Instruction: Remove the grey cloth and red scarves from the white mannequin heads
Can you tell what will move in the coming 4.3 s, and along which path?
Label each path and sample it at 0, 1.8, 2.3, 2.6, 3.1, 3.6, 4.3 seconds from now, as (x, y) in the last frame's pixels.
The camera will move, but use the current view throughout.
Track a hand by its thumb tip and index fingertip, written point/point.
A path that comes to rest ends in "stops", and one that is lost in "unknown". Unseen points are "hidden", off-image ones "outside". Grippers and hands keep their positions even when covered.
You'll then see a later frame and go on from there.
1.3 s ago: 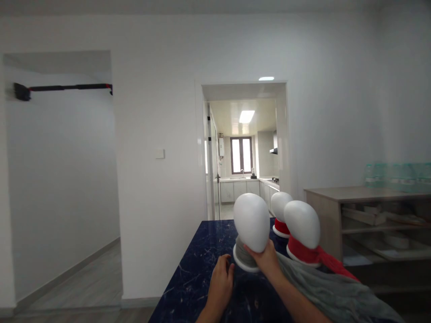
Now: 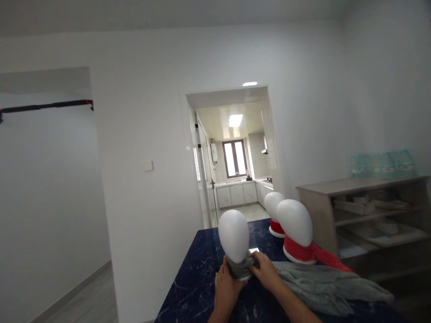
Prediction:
grey cloth: (310, 284) (280, 310) (303, 310) (324, 311) (258, 322) (250, 321) (288, 303)
left hand: (242, 282)/(228, 256) (230, 305)/(237, 293) unknown

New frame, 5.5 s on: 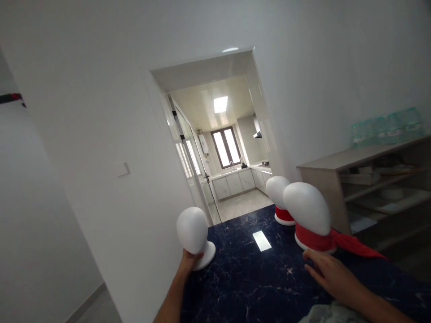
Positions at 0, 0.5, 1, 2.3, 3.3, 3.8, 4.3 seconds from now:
white mannequin head: (308, 216) (308, 216) (308, 216) (240, 243) stops
red scarf: (329, 240) (329, 240) (324, 240) (267, 274) (346, 288) (331, 305) (319, 305)
right hand: (307, 266)/(304, 264) (309, 265)/(308, 265) (343, 236)/(341, 224) (261, 267)/(258, 260) unknown

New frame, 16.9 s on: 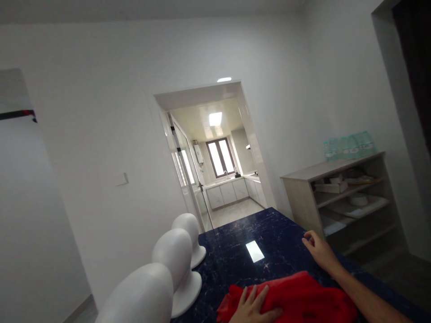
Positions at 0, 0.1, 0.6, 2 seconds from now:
grey cloth: hidden (271, 320) (241, 251) (227, 259)
red scarf: (286, 286) (284, 278) (212, 259) (205, 271)
red scarf: (296, 303) (298, 294) (219, 245) (211, 257)
left hand: outside/(282, 311) (275, 319)/(280, 295) (238, 260)/(233, 253) (261, 300)/(259, 281)
right hand: (303, 239)/(304, 238) (303, 239)/(304, 238) (303, 238)/(305, 238) (299, 249)/(299, 252)

